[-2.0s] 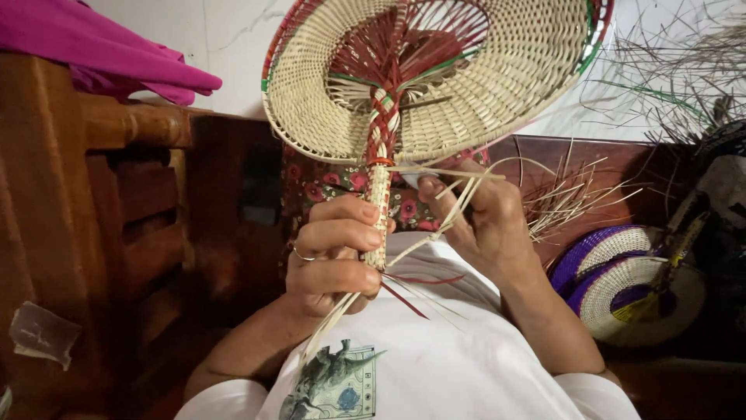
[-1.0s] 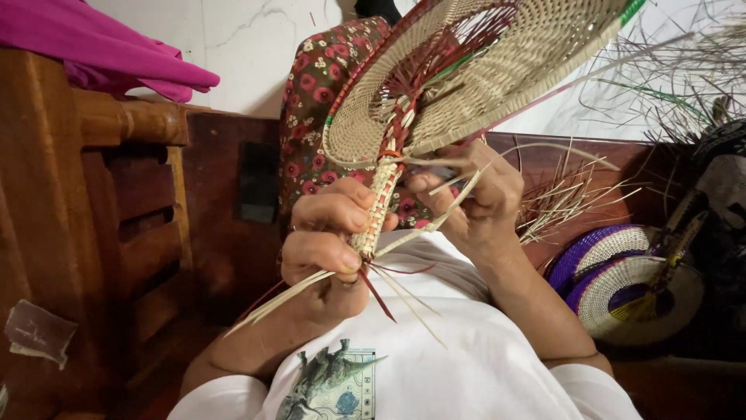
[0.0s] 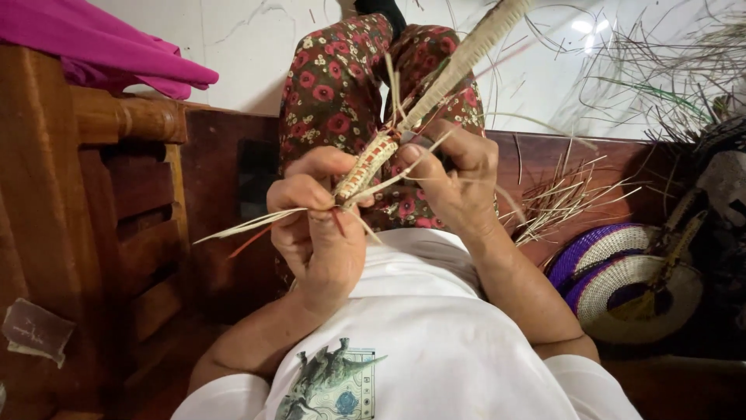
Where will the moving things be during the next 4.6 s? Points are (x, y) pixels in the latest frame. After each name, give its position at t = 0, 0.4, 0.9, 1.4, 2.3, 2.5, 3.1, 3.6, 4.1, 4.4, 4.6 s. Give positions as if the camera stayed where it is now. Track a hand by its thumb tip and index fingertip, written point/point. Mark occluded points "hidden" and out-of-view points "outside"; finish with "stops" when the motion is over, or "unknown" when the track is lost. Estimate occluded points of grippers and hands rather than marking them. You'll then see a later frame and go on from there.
woven hand fan with red trim: (431, 96) (417, 77) (422, 80) (458, 95) (470, 88) (465, 92) (471, 106) (469, 111) (465, 119) (460, 123) (458, 123)
dark utility knife: (437, 148) (434, 147) (441, 157) (452, 163) (536, 181) (582, 211) (501, 185) (507, 192) (504, 194) (495, 192) (493, 191)
left hand: (316, 212)/(322, 206) (314, 211)/(315, 204) (353, 231)/(354, 222) (374, 238)/(374, 230) (404, 238)/(405, 231) (414, 253)/(426, 249) (431, 285)/(446, 275) (453, 295)/(465, 283) (459, 293)/(469, 292) (465, 287)/(470, 290) (464, 284)/(471, 286)
right hand: (408, 148)/(414, 158) (412, 146)/(406, 147) (415, 151)/(454, 180) (438, 157)/(453, 167) (514, 171)/(509, 191) (546, 204)/(569, 222) (485, 188)/(485, 186) (487, 189)/(483, 178) (479, 192)/(481, 197) (475, 191)/(481, 208) (473, 191)/(485, 211)

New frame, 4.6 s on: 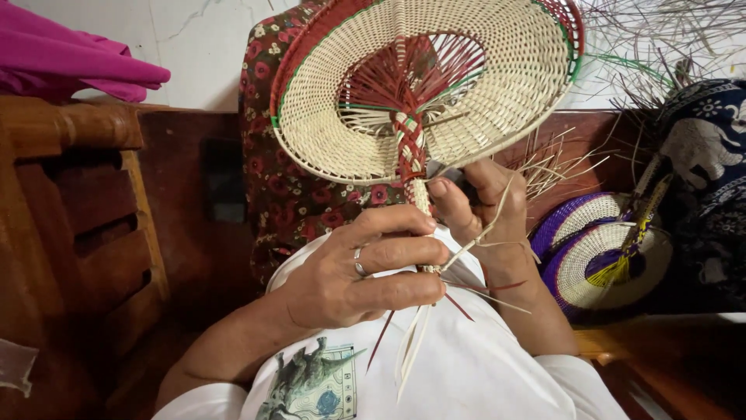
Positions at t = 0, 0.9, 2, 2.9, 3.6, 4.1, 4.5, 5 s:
woven hand fan with red trim: (408, 111) (387, 79) (400, 136) (396, 146) (399, 143) (402, 141) (390, 133) (387, 127)
dark utility knife: (457, 177) (458, 180) (458, 176) (456, 180) (461, 183) (469, 178) (487, 178) (490, 180)
left hand: (429, 278)/(435, 279) (422, 246)/(429, 237) (374, 292)/(381, 295) (357, 308)/(361, 305) (375, 306)/(381, 306) (391, 302)/(392, 297) (413, 286)/(408, 282) (426, 262)/(427, 259)
right hand: (436, 179)/(452, 198) (441, 180)/(454, 202) (396, 217)/(419, 165) (402, 216)/(415, 180) (403, 206)/(427, 184) (405, 191)/(435, 180) (397, 179)/(453, 183) (409, 172)/(459, 145)

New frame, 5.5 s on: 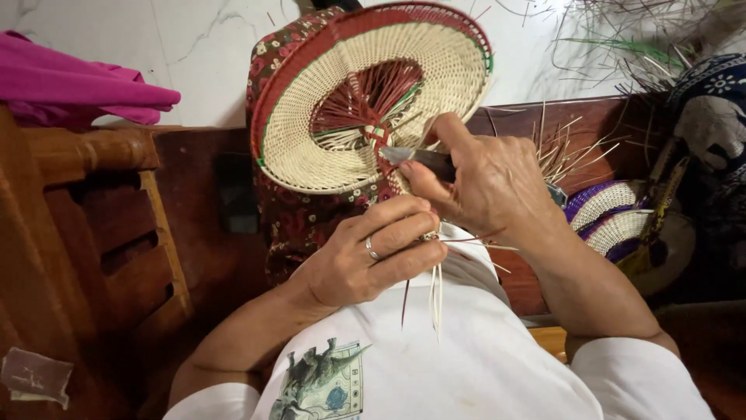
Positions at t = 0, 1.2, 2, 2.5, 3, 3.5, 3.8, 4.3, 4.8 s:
woven hand fan with red trim: (373, 123) (307, 89) (303, 113) (293, 123) (279, 133) (300, 156) (286, 152) (348, 126) (350, 108)
dark utility knife: (460, 169) (597, 204) (389, 117) (392, 109) (431, 144) (444, 147) (471, 195) (424, 193) (389, 182)
left hand: (434, 246)/(437, 245) (112, 164)/(118, 155) (63, 169)/(31, 140) (81, 165)/(73, 142) (101, 150)/(116, 128) (130, 174)/(143, 148) (192, 196)/(173, 183) (308, 205)/(318, 195) (223, 260)/(83, 244)
right hand: (412, 164)/(446, 145) (560, 179)/(585, 196) (345, 127)/(343, 76) (345, 117)/(355, 110) (381, 170)/(426, 159) (430, 159)/(422, 174) (394, 227)/(413, 197) (344, 183)/(357, 186) (323, 160)/(328, 164)

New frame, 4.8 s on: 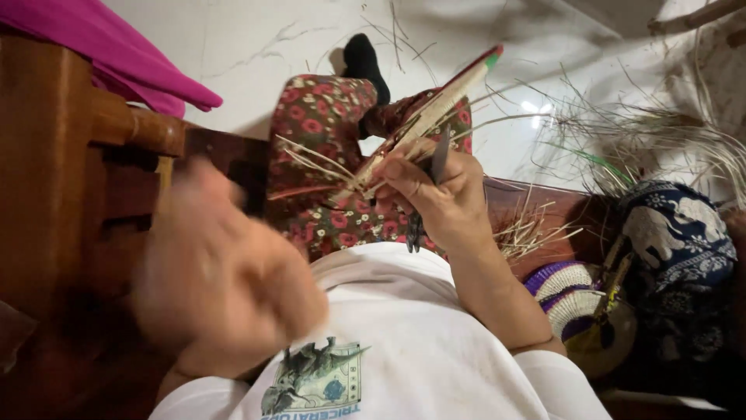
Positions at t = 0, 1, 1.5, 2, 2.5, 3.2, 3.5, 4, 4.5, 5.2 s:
woven hand fan with red trim: (414, 131) (395, 103) (416, 98) (402, 100) (413, 108) (417, 109) (418, 114) (399, 99) (385, 101) (395, 102)
dark utility knife: (429, 192) (537, 178) (485, 206) (497, 197) (499, 234) (516, 212) (508, 187) (497, 198) (505, 215) (540, 224)
left hand: (317, 206)/(235, 160) (415, 173)/(416, 169) (442, 174)/(446, 170) (429, 170)/(430, 167) (439, 167)/(440, 167) (455, 178)/(449, 188) (462, 189)/(457, 186) (458, 191)/(463, 187) (450, 195)/(452, 192) (453, 182)/(443, 183)
right hand: (382, 164)/(383, 169) (536, 132)/(531, 126) (478, 182)/(467, 175) (485, 173)/(468, 189) (486, 233)/(473, 237) (495, 209)/(492, 203) (476, 211)/(469, 181) (483, 203)/(476, 197) (487, 223)/(484, 228) (531, 224)/(518, 210)

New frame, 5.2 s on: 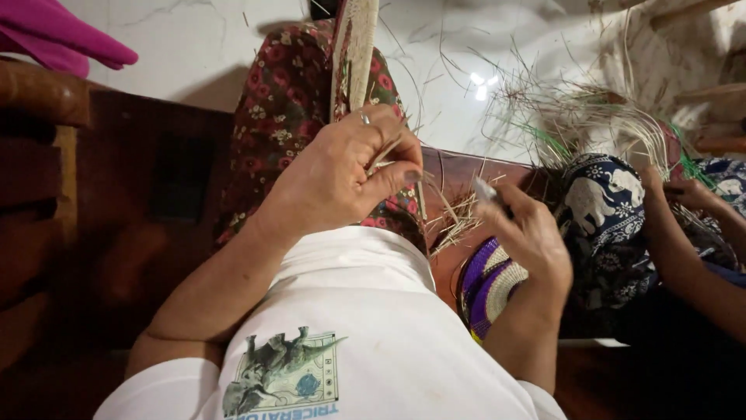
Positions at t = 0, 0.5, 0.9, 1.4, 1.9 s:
woven hand fan with red trim: (353, 76) (354, 85) (359, 86) (385, 94) (368, 141)
dark utility knife: (499, 204) (452, 177) (444, 184) (435, 201) (509, 206)
left hand: (420, 168)/(409, 169) (421, 175)/(409, 176) (423, 184)/(410, 172) (427, 200)/(421, 193) (336, 152)/(306, 160)
right hand: (490, 205)/(478, 190) (432, 185)/(446, 192) (434, 183)/(437, 199) (427, 200)/(423, 207) (522, 222)/(486, 222)

